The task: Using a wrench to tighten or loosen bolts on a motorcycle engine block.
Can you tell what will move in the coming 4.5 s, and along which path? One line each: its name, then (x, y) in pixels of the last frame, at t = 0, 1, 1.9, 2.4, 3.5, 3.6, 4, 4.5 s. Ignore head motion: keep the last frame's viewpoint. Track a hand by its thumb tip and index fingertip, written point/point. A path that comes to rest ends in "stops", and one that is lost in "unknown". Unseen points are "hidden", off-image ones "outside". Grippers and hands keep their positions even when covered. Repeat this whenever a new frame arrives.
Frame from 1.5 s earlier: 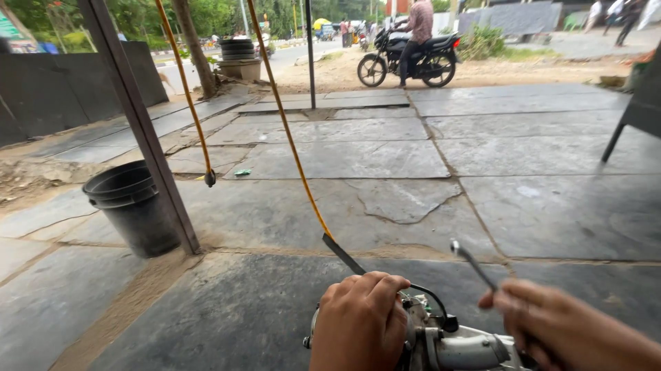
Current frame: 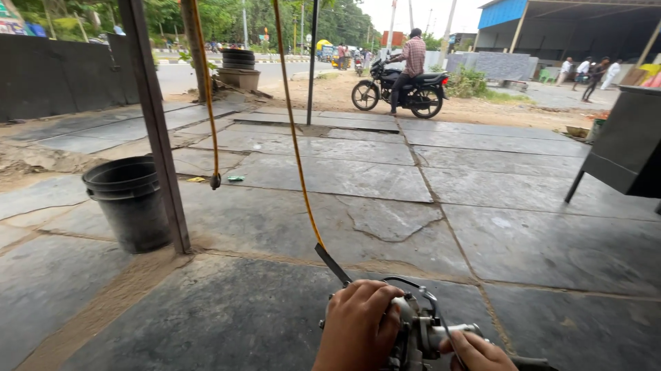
steel ring wrench: (449, 336) (408, 338) (428, 361) (445, 339) (444, 309) (452, 332) (441, 354) (431, 347)
left hand: (394, 306)/(398, 295) (394, 298)/(399, 284) (390, 321)/(390, 300) (380, 309)/(383, 283) (389, 312)/(389, 292) (389, 316)/(389, 296) (396, 322)/(394, 300) (403, 321)/(402, 301)
right hand: (459, 332)/(447, 348) (420, 317)/(405, 322) (423, 337)/(415, 364) (452, 329)/(440, 348) (457, 294)/(431, 313) (459, 310)/(439, 331) (439, 355)/(435, 329) (441, 348)/(436, 318)

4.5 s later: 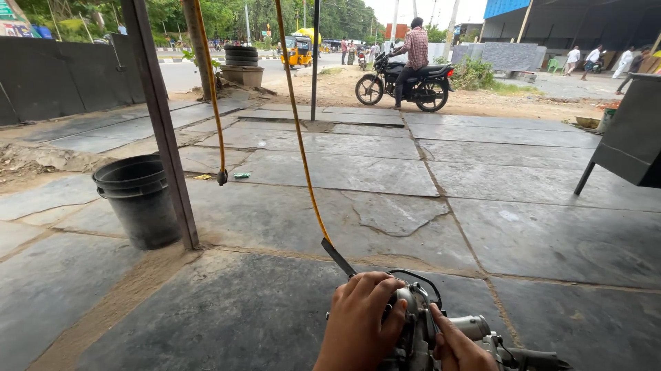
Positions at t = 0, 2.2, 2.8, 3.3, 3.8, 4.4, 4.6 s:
steel ring wrench: (431, 330) (420, 322) (429, 349) (425, 327) (413, 319) (440, 325) (432, 329)
left hand: (401, 302)/(399, 284) (388, 298)/(387, 282) (386, 301)/(386, 284) (387, 300)/(385, 285) (397, 301)/(392, 283) (397, 304)/(393, 286) (392, 303)/(386, 283)
right hand: (440, 330)/(435, 302) (436, 338)/(417, 335) (442, 358)/(429, 362) (428, 323)/(421, 336) (428, 286)/(406, 291) (443, 313)/(433, 333) (432, 314)/(423, 335)

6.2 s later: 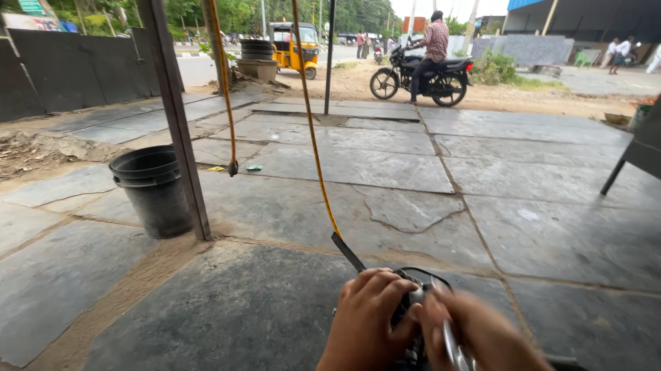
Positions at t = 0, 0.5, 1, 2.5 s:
steel ring wrench: (449, 338) (474, 332) (464, 333) (461, 327)
right hand: (443, 288)/(423, 306) (480, 329)/(470, 343) (471, 327)/(458, 316) (465, 316)/(449, 336)

